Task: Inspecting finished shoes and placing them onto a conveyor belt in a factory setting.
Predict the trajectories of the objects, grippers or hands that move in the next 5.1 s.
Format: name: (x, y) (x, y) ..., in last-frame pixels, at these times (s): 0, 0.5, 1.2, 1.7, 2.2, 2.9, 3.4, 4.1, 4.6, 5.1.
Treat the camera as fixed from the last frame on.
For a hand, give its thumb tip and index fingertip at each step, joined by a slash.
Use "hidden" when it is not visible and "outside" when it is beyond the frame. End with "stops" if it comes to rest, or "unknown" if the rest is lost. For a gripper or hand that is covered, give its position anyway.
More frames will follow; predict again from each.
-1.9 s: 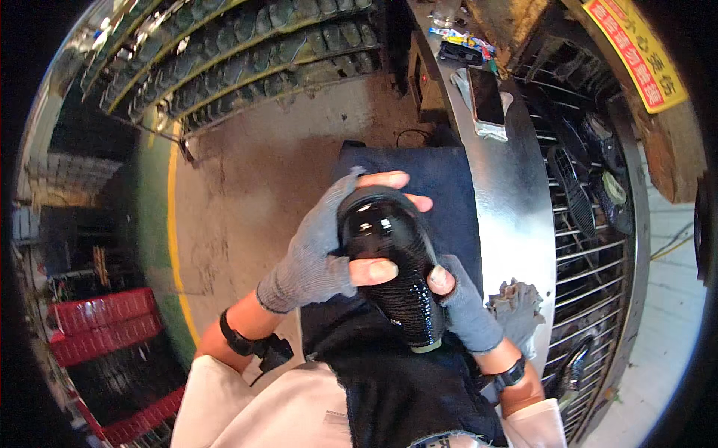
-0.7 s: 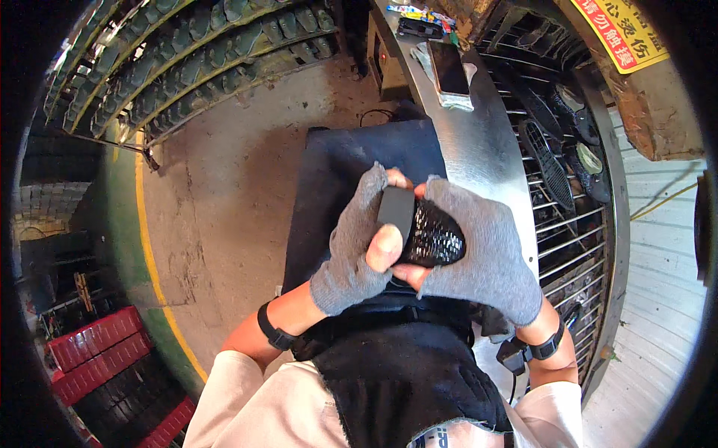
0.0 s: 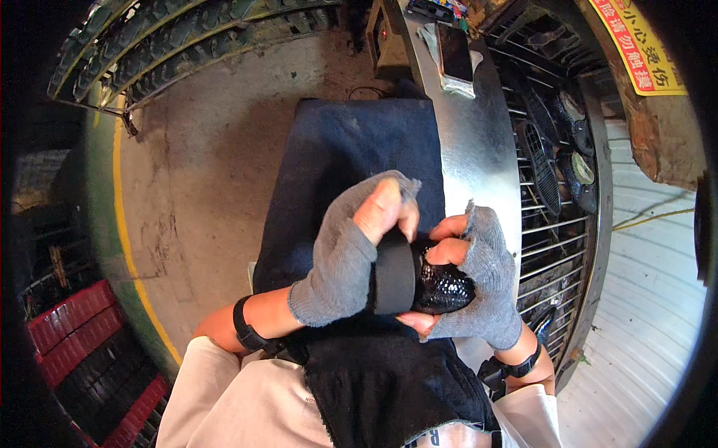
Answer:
glossy black textured shoe with sole: (426, 278) (415, 269) (420, 209) (384, 254) (448, 312) (394, 271) (442, 232) (549, 318) stops
black rubber sole: (541, 168) (541, 168) (541, 168) (541, 168) (541, 168) (541, 168) (541, 168) (537, 186) (423, 182) (381, 189)
glossy black shoe upper on green last: (580, 181) (580, 181) (580, 181) (580, 181) (580, 181) (580, 181) (580, 181) (580, 181) (580, 181) (569, 208)
left hand: (390, 190)/(401, 229) (380, 189)/(395, 217) (392, 128)/(418, 146) (300, 155)/(383, 184) (368, 261)/(352, 171) (415, 106)/(429, 141) (441, 180)/(438, 127) (374, 188)/(379, 200) (433, 190)/(435, 194) (371, 199)/(371, 178)
right hand: (402, 321)/(424, 258) (541, 297)/(427, 234) (341, 369)/(368, 311) (400, 270)/(404, 265) (400, 252)/(467, 115) (433, 202)/(381, 194) (464, 235)/(437, 219) (528, 197)/(561, 180) (529, 205)/(557, 167) (589, 205)/(578, 202)

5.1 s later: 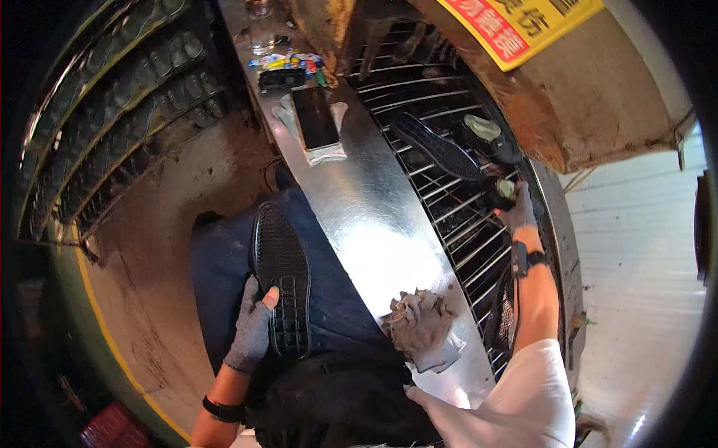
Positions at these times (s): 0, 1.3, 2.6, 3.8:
black rubber sole: (282, 278) (242, 268) (214, 305) (249, 355)
glossy black shoe upper on green last: (501, 193) (299, 283) (248, 371) (280, 374)
left hand: (276, 290)/(274, 268) (195, 207)/(242, 182) (244, 391)/(197, 287) (257, 383)/(258, 317)
right hand: (520, 180)/(510, 181) (348, 271)/(302, 283) (306, 334)/(277, 317) (288, 396)/(279, 326)

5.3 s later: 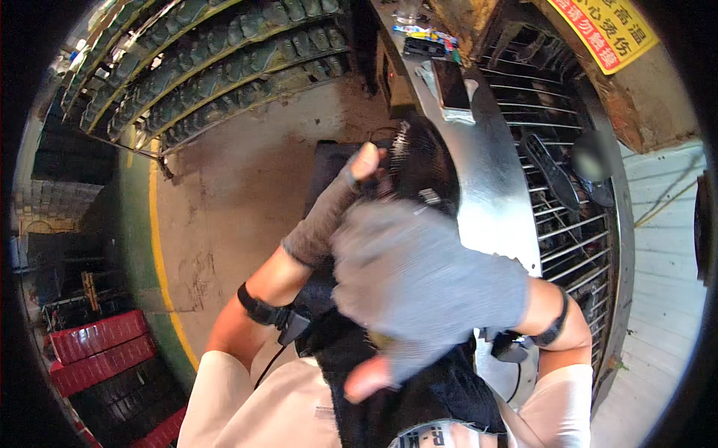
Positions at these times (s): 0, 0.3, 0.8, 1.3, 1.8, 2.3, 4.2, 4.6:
black rubber sole: (447, 174) (415, 196) (408, 158) (368, 265) (441, 236) hidden hidden hidden
glossy black shoe upper on green last: (417, 174) (371, 215) (417, 231) (395, 240) (474, 231) (573, 306) stops
black rubber sole: (551, 170) (551, 170) (551, 170) (551, 170) (551, 170) (551, 170) (413, 147) (401, 202)
glossy black shoe upper on green last: (593, 174) (593, 174) (593, 174) (593, 174) (593, 174) (593, 174) (446, 188) (462, 205)
left hand: (367, 159)/(387, 161) (313, 176)/(378, 177) (377, 230)/(382, 186) (367, 142)/(391, 112) (429, 192)/(433, 166) (393, 214)/(397, 222) (370, 137)/(412, 128) (411, 139)/(402, 130)
right hand: (368, 374)/(373, 292) (391, 281)/(410, 225) (402, 231)/(423, 140) (417, 203)/(378, 211) (491, 236)/(471, 229) (550, 254)/(565, 236) (454, 226)/(418, 224) (486, 222)/(449, 226)

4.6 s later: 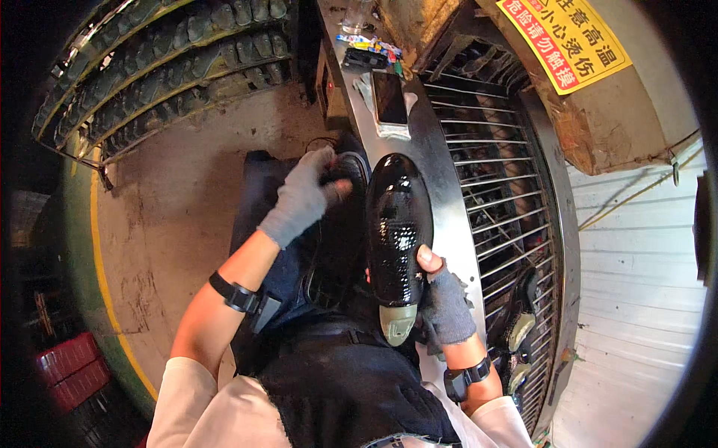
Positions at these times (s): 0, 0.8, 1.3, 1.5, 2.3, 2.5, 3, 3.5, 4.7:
black rubber sole: (340, 218) (340, 148) (342, 171) (334, 184) (368, 226) (348, 242) (332, 254) (348, 334) (384, 203)
glossy black shoe upper on green last: (398, 241) (329, 238) (336, 252) (330, 266) (406, 264) (388, 261) (360, 282) (371, 336) (334, 230)
left hand: (349, 160)/(342, 148) (279, 136)/(341, 132) (349, 267)/(349, 159) (343, 273)/(343, 174) (322, 286)/(354, 200) (359, 223)/(368, 196) (320, 267)/(330, 231) (342, 289)/(350, 297) (308, 169)/(349, 184)
right hand: (426, 247)/(388, 247) (380, 230)/(332, 239) (383, 245)/(343, 238) (380, 255)/(332, 251) (446, 244)/(438, 199) (385, 288)/(384, 219) (337, 314)/(356, 246) (359, 385)/(373, 298) (306, 386)/(313, 322)

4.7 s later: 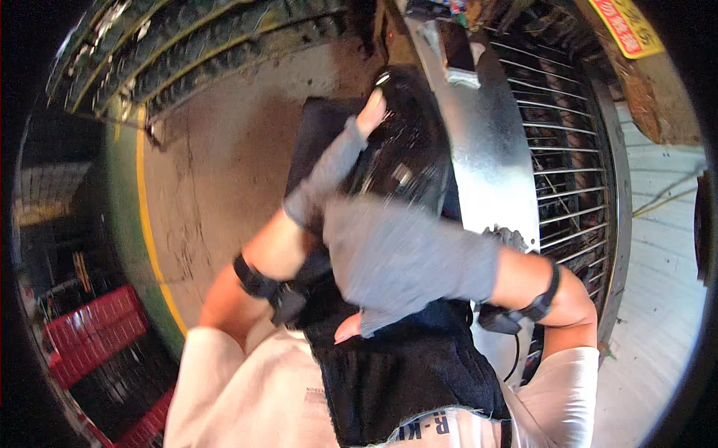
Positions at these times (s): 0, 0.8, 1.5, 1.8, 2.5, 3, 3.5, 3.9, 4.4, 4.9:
black rubber sole: (445, 151) (409, 113) (370, 234) (366, 217) (399, 149) hidden hidden hidden hidden hidden
glossy black shoe upper on green last: (404, 151) (411, 193) (383, 198) (366, 171) (427, 127) (584, 277) (600, 287) stops
left hand: (373, 95)/(416, 117) (381, 200)/(391, 144) (368, 112)/(382, 81) (382, 104)/(354, 61) (365, 128)/(395, 128) (385, 133)/(403, 143) (379, 170)/(387, 173) (419, 171)/(395, 185) (420, 159)/(400, 179) (417, 164)/(399, 185)
right hand: (351, 334)/(367, 263) (400, 206)/(435, 100) (432, 217)/(396, 211) (422, 189)/(405, 191) (452, 139)/(421, 137) (583, 278)/(593, 274) (473, 116)/(493, 88) (478, 121)/(496, 101) (485, 119)/(499, 99) (481, 122)/(496, 106)

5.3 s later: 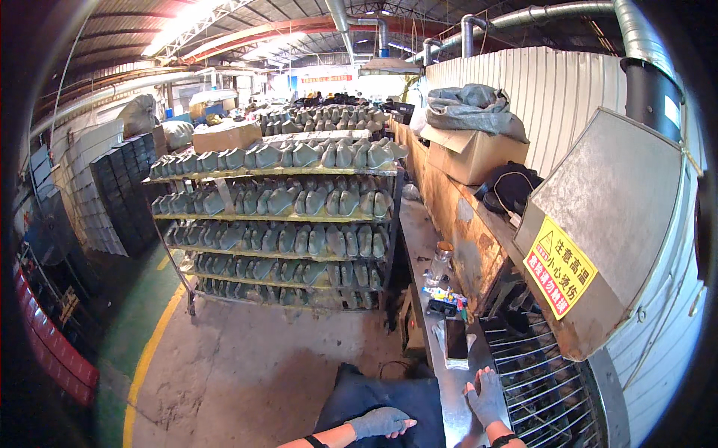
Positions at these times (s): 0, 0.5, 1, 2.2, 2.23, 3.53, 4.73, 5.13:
right hand: (469, 388)/(483, 373) (469, 388)/(482, 373) (471, 388)/(484, 373) (472, 384)/(485, 370) (471, 385)/(484, 370) (488, 323)/(445, 331) (580, 370)/(566, 378) (572, 383)/(567, 388)

